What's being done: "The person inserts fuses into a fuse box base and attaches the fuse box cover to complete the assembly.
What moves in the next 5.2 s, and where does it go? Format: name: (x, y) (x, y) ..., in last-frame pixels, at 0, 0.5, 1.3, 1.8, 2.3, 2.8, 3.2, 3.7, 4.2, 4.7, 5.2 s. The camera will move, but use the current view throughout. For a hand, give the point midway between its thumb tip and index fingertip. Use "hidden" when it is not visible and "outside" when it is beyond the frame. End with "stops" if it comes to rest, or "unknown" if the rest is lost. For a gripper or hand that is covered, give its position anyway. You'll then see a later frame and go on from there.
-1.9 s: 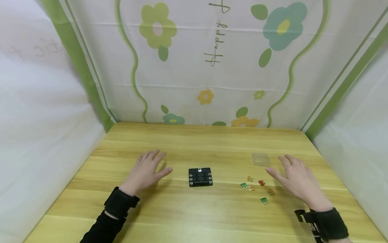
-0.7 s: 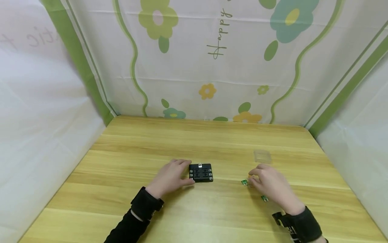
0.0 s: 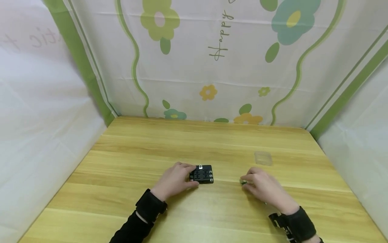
green blade fuse: (244, 182) (244, 183) (244, 183) (245, 183) (245, 184) (246, 184) (245, 184) (242, 177) (239, 175) (234, 171) (225, 166)
right hand: (243, 185) (242, 187) (244, 187) (245, 187) (246, 188) (246, 188) (245, 187) (245, 181) (241, 177) (235, 174) (226, 169)

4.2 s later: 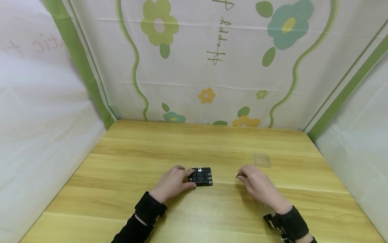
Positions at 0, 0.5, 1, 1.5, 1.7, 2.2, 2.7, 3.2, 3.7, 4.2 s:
green blade fuse: (238, 176) (232, 172) (224, 168) (214, 163) (211, 161) (203, 163) (197, 167) (194, 170) stops
right hand: (239, 179) (233, 176) (224, 170) (214, 165) (211, 164) (203, 165) (197, 169) (195, 172) stops

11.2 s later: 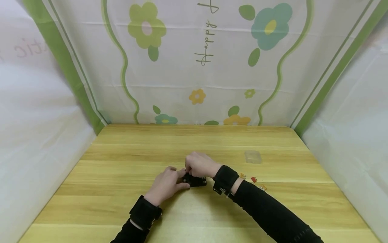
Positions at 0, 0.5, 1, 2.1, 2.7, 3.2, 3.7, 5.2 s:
right hand: (193, 171) (192, 170) (191, 173) (193, 169) (194, 170) (188, 174) (191, 170) (219, 166)

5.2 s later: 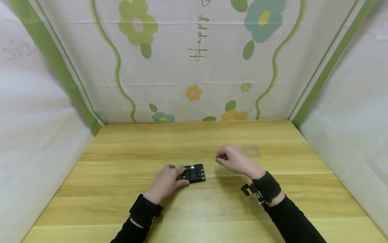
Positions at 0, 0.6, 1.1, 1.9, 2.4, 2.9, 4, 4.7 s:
right hand: (216, 163) (229, 159) (236, 160) (241, 163) (242, 164) (241, 166) (241, 172) (240, 172)

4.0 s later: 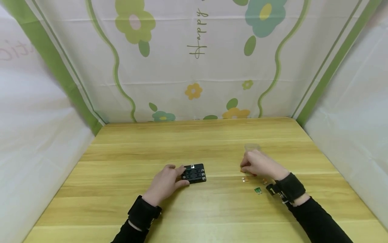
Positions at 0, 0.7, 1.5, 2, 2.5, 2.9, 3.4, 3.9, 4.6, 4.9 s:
orange blade fuse: (243, 171) (242, 170) (240, 169) (240, 169) (239, 170) (239, 169) (238, 167) (237, 166) stops
right hand: (242, 172) (241, 172) (241, 172) (241, 172) (241, 172) (240, 172) (239, 168) (239, 166) stops

